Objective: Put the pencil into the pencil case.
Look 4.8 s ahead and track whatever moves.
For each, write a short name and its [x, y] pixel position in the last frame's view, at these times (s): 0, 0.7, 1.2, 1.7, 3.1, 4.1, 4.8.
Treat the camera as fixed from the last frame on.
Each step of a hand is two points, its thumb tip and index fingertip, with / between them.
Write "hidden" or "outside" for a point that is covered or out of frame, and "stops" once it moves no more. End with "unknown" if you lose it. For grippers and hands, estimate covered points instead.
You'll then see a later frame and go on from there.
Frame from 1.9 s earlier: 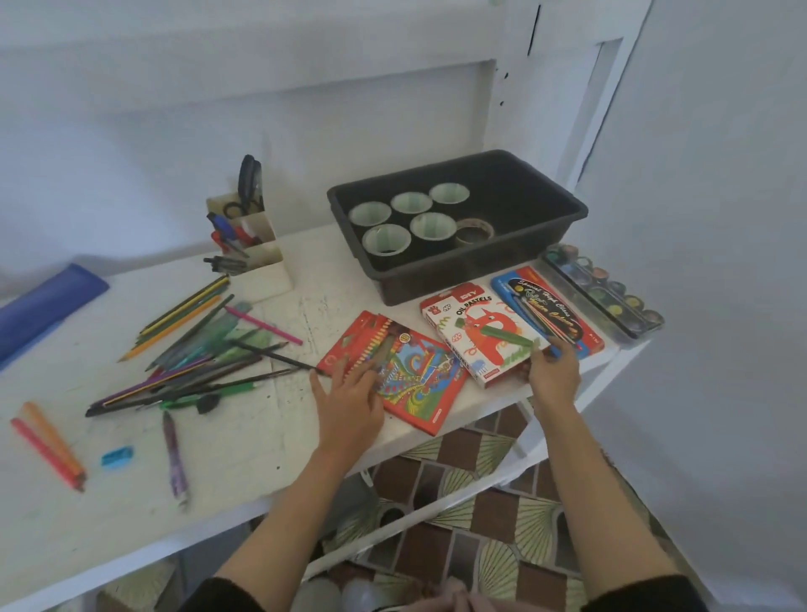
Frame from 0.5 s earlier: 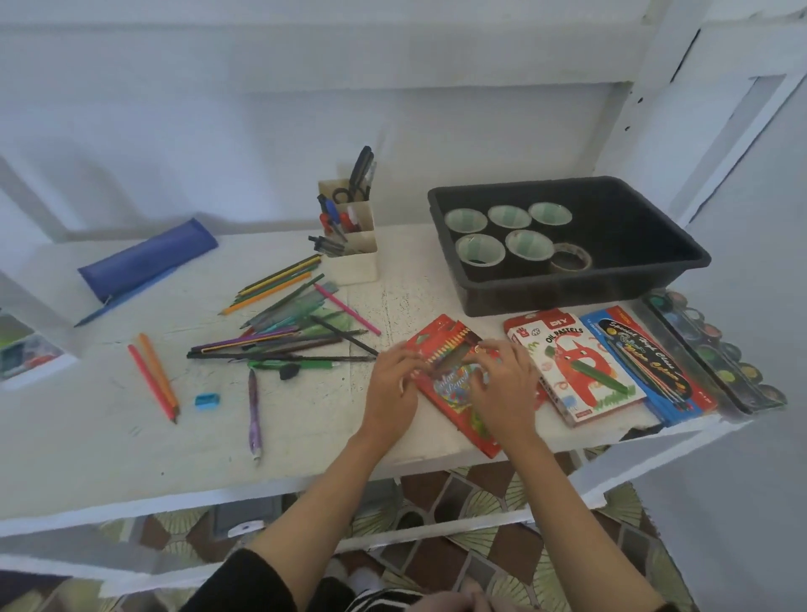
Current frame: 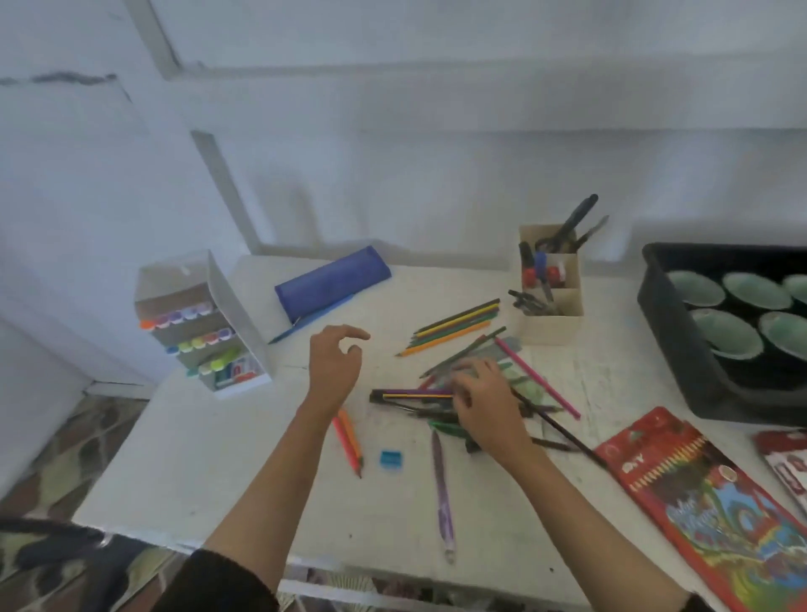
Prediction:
blue mesh pencil case: [333, 283] [344, 282] [319, 249] [325, 90] outside [303, 124] [326, 324]
left hand: [350, 353]/[369, 338] [308, 304]/[296, 288] [290, 249]/[294, 239] [266, 62]/[275, 51] outside [293, 58]/[255, 50] [262, 321]/[276, 343]
right hand: [460, 396]/[446, 390] [344, 334]/[343, 323] [345, 321]/[343, 303] [351, 91]/[335, 79] outside [314, 140]/[337, 146] [376, 310]/[371, 321]

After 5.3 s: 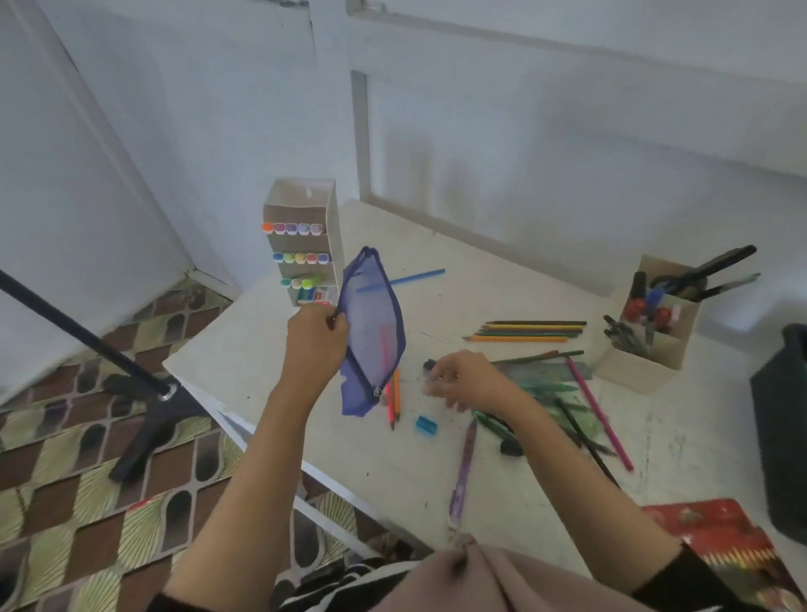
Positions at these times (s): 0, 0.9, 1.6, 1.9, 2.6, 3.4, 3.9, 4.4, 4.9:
blue mesh pencil case: [372, 331] [392, 369] [401, 399] [423, 413] [428, 402] [447, 423] [435, 417] [434, 401] [420, 394]
small blue sharpener: [426, 427] [387, 408] [402, 438] [422, 449] [436, 442] hidden hidden hidden hidden
purple pen: [463, 473] [463, 473] [471, 413] [443, 353] [416, 393] [425, 410] [420, 410] hidden hidden
black oval eraser: [511, 447] [511, 447] [511, 447] [511, 447] [512, 447] [446, 430] [436, 426] [433, 406] [420, 399]
green pen: [497, 429] [497, 429] [497, 429] [497, 429] [497, 429] [497, 429] [529, 450] [484, 399] [409, 383]
left hand: [335, 317]/[332, 342] [358, 348]/[360, 366] [366, 377]/[370, 395] [385, 386]/[393, 402] [390, 372]/[406, 385] [408, 399]/[423, 412] [395, 392]/[411, 408] [396, 369]/[413, 385] [385, 360]/[404, 373]
right hand: [420, 386]/[430, 387] [462, 366]/[466, 379] [475, 393]/[469, 399] [446, 336]/[442, 338] [515, 462]/[496, 447] [545, 440]/[546, 429] [549, 454]/[550, 450] [508, 407]/[511, 414] [528, 374]/[522, 362]

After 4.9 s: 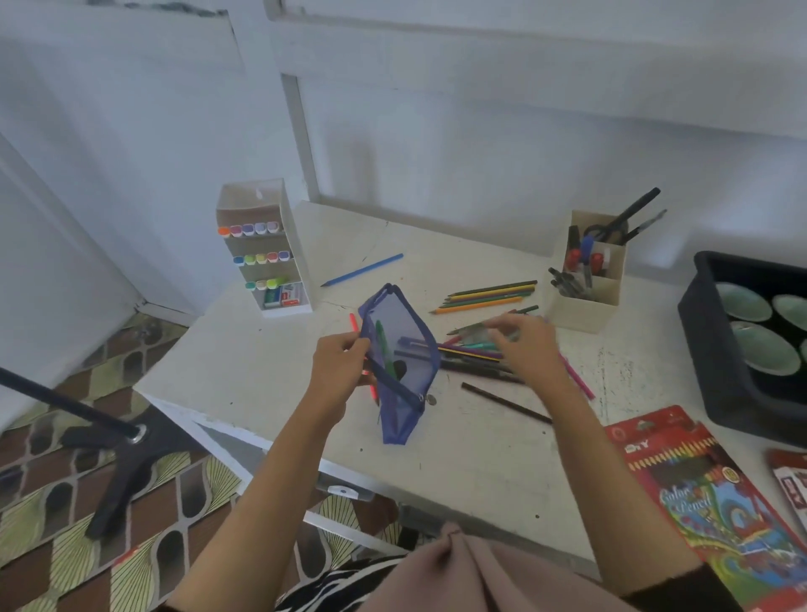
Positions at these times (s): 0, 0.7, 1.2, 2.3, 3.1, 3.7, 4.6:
green pen: [386, 351] [374, 351] [368, 349] [375, 345] [372, 344] [371, 345] hidden
translucent green protractor: hidden [514, 320] [387, 363] [390, 366] stops
pale green pen: hidden hidden hidden [472, 302] [369, 362] [368, 362] hidden
teal pen: [479, 346] [479, 346] [479, 346] [479, 346] [495, 345] [450, 309] [373, 363]
left hand: [360, 339]/[380, 346] [356, 343]/[369, 344] [348, 350]/[364, 355] stops
right hand: [491, 328]/[485, 320] [534, 314]/[537, 316] [480, 322]/[472, 319] [493, 290]/[495, 276] [517, 344]/[517, 337] [466, 293]/[458, 286] [513, 349]/[515, 347]

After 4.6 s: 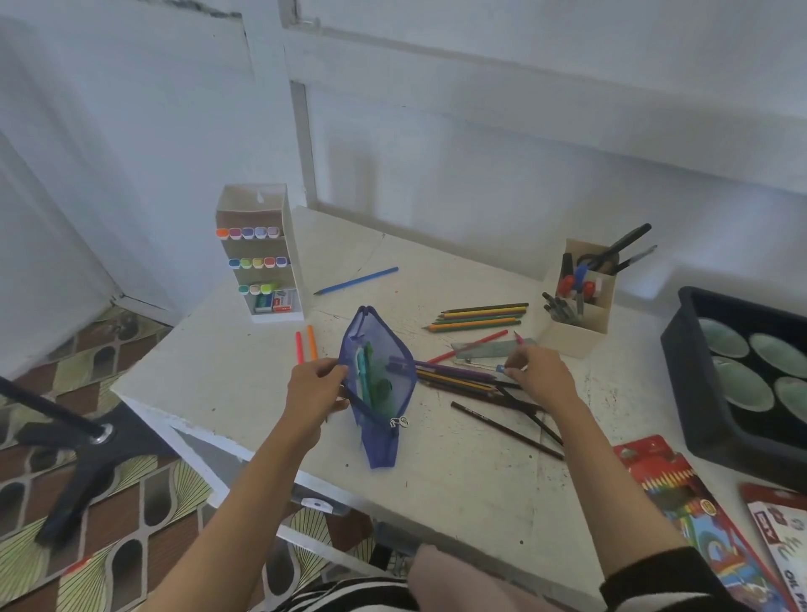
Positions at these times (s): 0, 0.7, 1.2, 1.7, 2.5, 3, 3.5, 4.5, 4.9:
gray-blue pen: [494, 367] [425, 336] hidden hidden hidden hidden hidden hidden hidden
translucent gray ruler: [489, 350] [489, 350] [489, 350] [478, 356] [370, 364] hidden hidden hidden hidden
yellow and black striped pencil: [454, 381] [454, 381] [454, 381] [454, 381] [454, 381] [454, 381] [424, 370] [358, 381] [345, 379]
left hand: [341, 365]/[353, 369] [343, 365]/[355, 368] [342, 365]/[354, 369] [341, 364]/[353, 368] [336, 370]/[347, 368] [334, 373]/[346, 372] [333, 373]/[345, 371] [338, 376]/[345, 371] [359, 376]/[354, 350]
right hand: [504, 370]/[506, 368] [433, 333]/[431, 322] [494, 377]/[471, 355] [468, 364]/[465, 360] [390, 361]/[372, 363] [429, 366]/[415, 358] [445, 373]/[441, 370] [378, 357]/[379, 360] [388, 449]/[412, 419]

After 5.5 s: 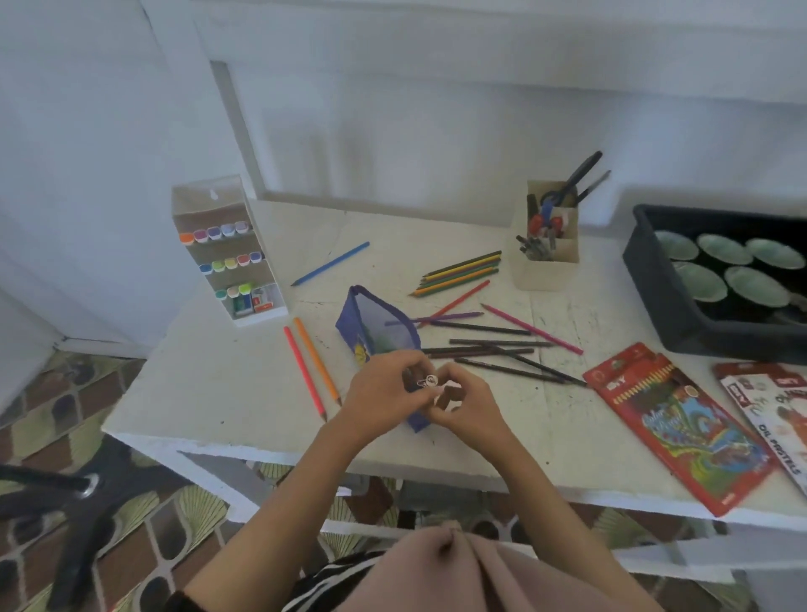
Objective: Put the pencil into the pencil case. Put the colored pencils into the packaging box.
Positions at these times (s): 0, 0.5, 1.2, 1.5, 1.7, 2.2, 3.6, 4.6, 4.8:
blue mesh pencil case: [381, 343] [380, 337] [375, 335] [378, 336] [383, 342] [442, 321] [340, 235] [342, 244] [342, 244]
red colored pencil box: [681, 427] [681, 427] [681, 427] [681, 427] [681, 427] [681, 427] [681, 427] [689, 421] [702, 412]
left hand: [442, 385]/[435, 377] [436, 352]/[430, 353] [430, 346]/[419, 351] [413, 332]/[411, 344] [406, 329]/[401, 332] [362, 254]/[360, 264] [332, 239]/[335, 234] [621, 417]/[645, 365] [637, 393]/[662, 359]
right hand: [419, 404]/[425, 392] [428, 375]/[443, 381] [415, 370]/[428, 362] [414, 366]/[430, 370] [421, 367]/[432, 372] [517, 318]/[522, 320] [510, 314]/[502, 307] [687, 382]/[685, 367] [696, 370]/[695, 355]

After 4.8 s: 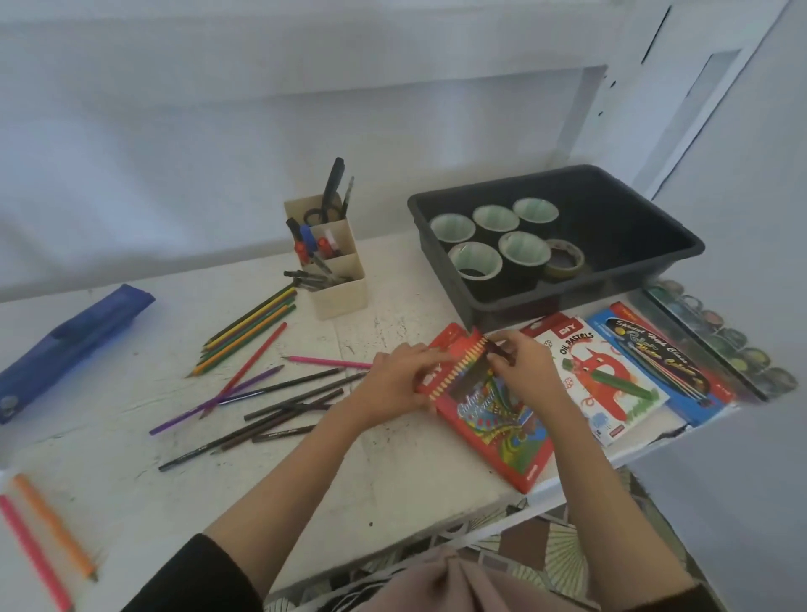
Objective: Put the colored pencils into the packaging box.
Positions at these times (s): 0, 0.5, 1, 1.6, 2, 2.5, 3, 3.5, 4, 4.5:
red colored pencil box: [492, 406] [407, 368] [182, 417] outside outside [12, 582] [28, 558] [1, 576] [16, 566] [9, 569]
neon red colored pencil: [34, 551] [34, 551] [34, 551] [34, 551] [65, 490] [129, 481] [108, 544] [143, 534] hidden hidden
orange colored pencil: [56, 526] [56, 526] [56, 526] [56, 526] [56, 526] [56, 526] [56, 526] [56, 526] [123, 465] [150, 459]
left hand: [441, 403]/[455, 358] [348, 361]/[350, 322] [196, 439]/[76, 392] outside outside outside/[25, 509] outside outside outside outside
right hand: [489, 354]/[487, 338] [423, 326]/[417, 279] [230, 375]/[237, 328] outside/[4, 534] [122, 522]/[107, 509] [163, 475]/[145, 470] [136, 534]/[107, 534] [182, 508]/[164, 515] [153, 484]/[149, 473] [203, 456]/[203, 451]

